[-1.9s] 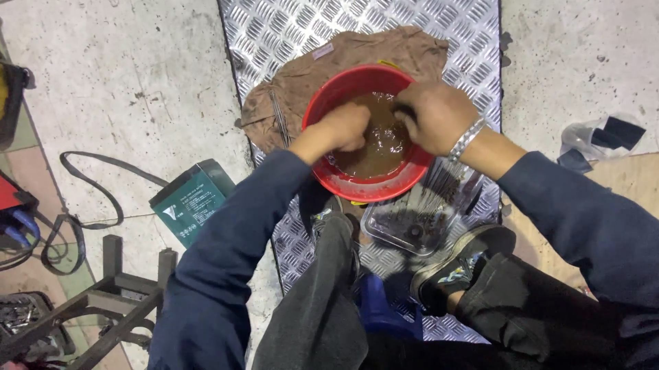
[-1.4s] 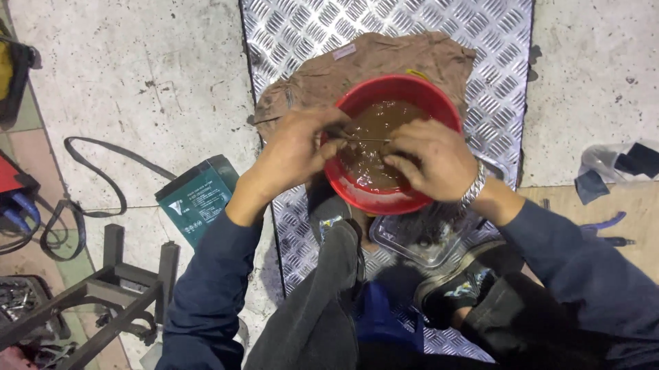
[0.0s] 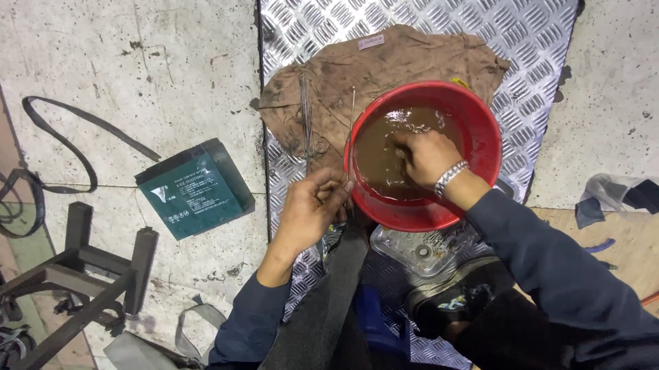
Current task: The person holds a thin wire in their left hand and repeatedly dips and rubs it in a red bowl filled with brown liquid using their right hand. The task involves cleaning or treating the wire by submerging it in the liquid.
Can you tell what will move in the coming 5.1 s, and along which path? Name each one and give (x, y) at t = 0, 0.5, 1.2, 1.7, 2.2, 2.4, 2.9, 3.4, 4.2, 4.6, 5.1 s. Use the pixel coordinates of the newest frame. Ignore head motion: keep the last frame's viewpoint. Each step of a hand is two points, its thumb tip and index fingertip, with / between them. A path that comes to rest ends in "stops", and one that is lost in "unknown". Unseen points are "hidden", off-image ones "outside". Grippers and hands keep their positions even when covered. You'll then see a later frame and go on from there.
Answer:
thin metal wire spoke: (351, 132) (357, 135) (356, 142) (354, 144) (361, 144) (361, 148) (360, 148) stops
small folded piece of dark sandpaper: (403, 151) (390, 145) (369, 169) (366, 157) (370, 151) (370, 155) (377, 179) (372, 184) (371, 174) (364, 149) (369, 169)
left hand: (349, 185)/(353, 183) (351, 181)/(350, 190) (354, 187)/(355, 205) (351, 189)/(355, 203) (353, 195)/(354, 216) (357, 195)/(356, 220) (355, 195)/(355, 224) (354, 195)/(356, 220) (350, 196)/(349, 221) stops
right hand: (404, 154)/(398, 144) (381, 152)/(390, 139) (348, 172)/(353, 160) (352, 151)/(359, 159) (357, 149)/(365, 155) (359, 157)/(364, 162) (353, 173)/(362, 179) (354, 180)/(362, 191) (350, 169)/(363, 181) (356, 143)/(372, 163) (350, 159)/(358, 169)

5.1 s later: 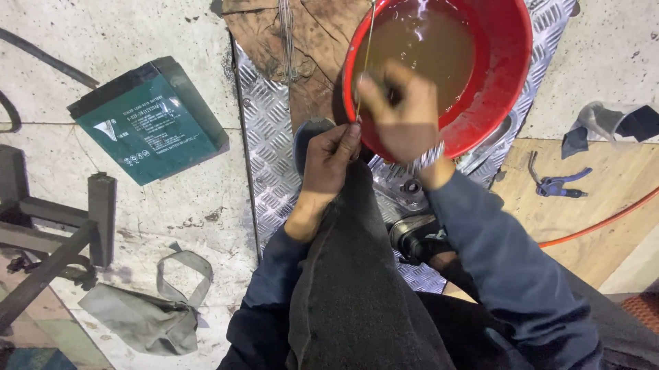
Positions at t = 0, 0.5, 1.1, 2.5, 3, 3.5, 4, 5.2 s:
thin metal wire spoke: (366, 60) (368, 61) (367, 60) (364, 64) (365, 64) (365, 65) (366, 62) (377, 69)
small folded piece of dark sandpaper: (379, 92) (372, 112) (381, 83) (382, 36) (383, 39) (382, 35) (415, 31) (444, 31)
left hand: (356, 128)/(351, 157) (359, 129)/(354, 156) (357, 123)/(355, 157) (357, 127)/(351, 158) (358, 127)/(352, 158) (356, 128)/(350, 160) (360, 128)/(351, 160) (366, 133)/(362, 165)
right hand: (357, 78)/(364, 93) (356, 107)/(382, 125) (363, 74)/(373, 90) (366, 22)/(386, 55) (367, 29)/(389, 63) (366, 28)/(393, 61) (395, 17)/(397, 37) (441, 3)/(451, 38)

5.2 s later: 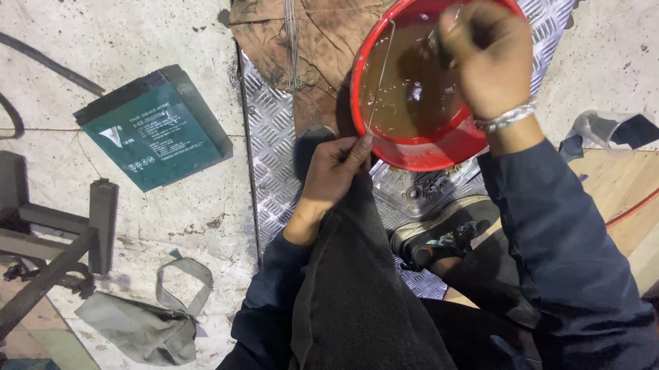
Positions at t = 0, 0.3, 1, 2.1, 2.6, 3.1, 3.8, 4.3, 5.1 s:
thin metal wire spoke: (381, 77) (381, 84) (366, 70) stops
small folded piece of dark sandpaper: (445, 41) (425, 70) (374, 110) (380, 85) (378, 94) (378, 112) (386, 58) (386, 70) (384, 69)
left hand: (370, 139)/(367, 170) (365, 144)/(366, 171) (360, 131)/(365, 167) stops
right hand: (441, 14)/(451, 48) (419, 70)/(420, 75) (355, 111)/(365, 106) (360, 81)/(368, 98) (359, 91)/(369, 108) (359, 110)/(368, 121) (372, 51)/(380, 70) (366, 62)/(392, 86) (367, 60)/(390, 85)

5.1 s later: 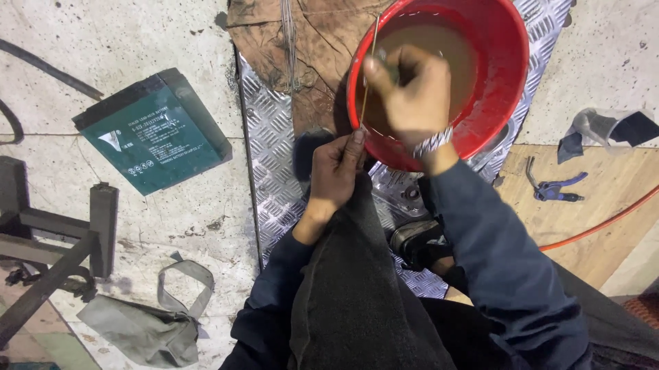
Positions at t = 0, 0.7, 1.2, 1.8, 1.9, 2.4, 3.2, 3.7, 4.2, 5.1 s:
small folded piece of dark sandpaper: (384, 68) (378, 91) (378, 103) (377, 110) (381, 91) (381, 92) (379, 96) (378, 103) (378, 111) (383, 88)
right hand: (367, 59)/(390, 84) (358, 89)/(369, 100) (363, 102)/(372, 114) (357, 109)/(381, 132) (358, 82)/(380, 107) (362, 86)/(377, 101) (360, 92)/(373, 100) (356, 98)/(376, 107) (355, 110)/(369, 122) (363, 85)/(387, 107)

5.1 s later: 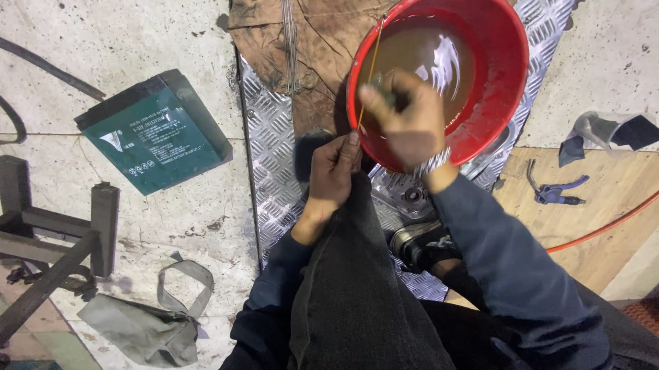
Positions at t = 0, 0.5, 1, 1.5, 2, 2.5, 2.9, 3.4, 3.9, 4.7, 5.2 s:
thin metal wire spoke: (371, 74) (371, 74) (368, 123) (368, 106) (361, 59) (357, 65) (384, 71) hidden hidden (365, 29) (367, 33)
small folded piece of dark sandpaper: (381, 90) (383, 93) (383, 131) (398, 83) hidden hidden hidden hidden hidden (395, 72) (373, 82)
left hand: (354, 136)/(354, 165) (356, 132)/(354, 171) (356, 167)/(351, 193) (357, 149)/(349, 175) (349, 112)/(357, 125) (353, 114)/(354, 134) (365, 132)/(355, 156) (391, 77)/(380, 84) (358, 90)/(348, 117) (352, 91)/(357, 124) (352, 95)/(354, 129)
right hand: (361, 88)/(385, 109) (360, 88)/(379, 105) (366, 125)/(379, 145) (378, 77)/(382, 90) (416, 68)/(407, 72) (407, 96)/(411, 83) (425, 89)/(422, 80) (416, 118)/(424, 105) (423, 97)/(424, 81) (375, 65)/(373, 56) (352, 83)/(361, 82)

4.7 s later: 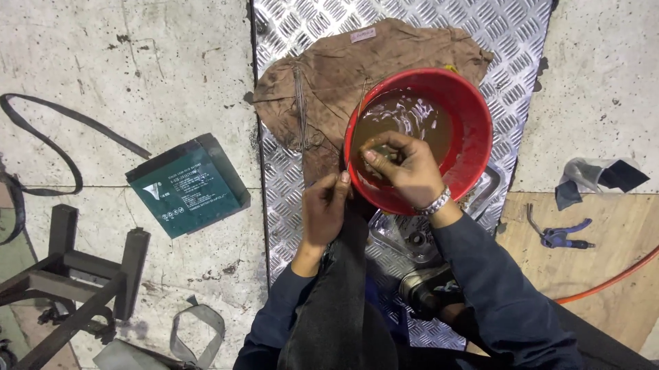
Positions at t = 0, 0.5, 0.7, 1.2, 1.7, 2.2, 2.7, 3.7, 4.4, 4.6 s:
small folded piece of dark sandpaper: (382, 156) (366, 163) (366, 148) (367, 139) (372, 145) (369, 141) (368, 160) (366, 155) (369, 124) (367, 153)
right hand: (365, 152)/(363, 144) (348, 164)/(356, 162) (348, 150)/(355, 150) (353, 141)/(361, 144) (353, 148)/(364, 150) (352, 142)/(366, 150) (352, 166)/(365, 172) (351, 157)/(363, 165) (354, 126)/(369, 136) (350, 156)/(364, 162)

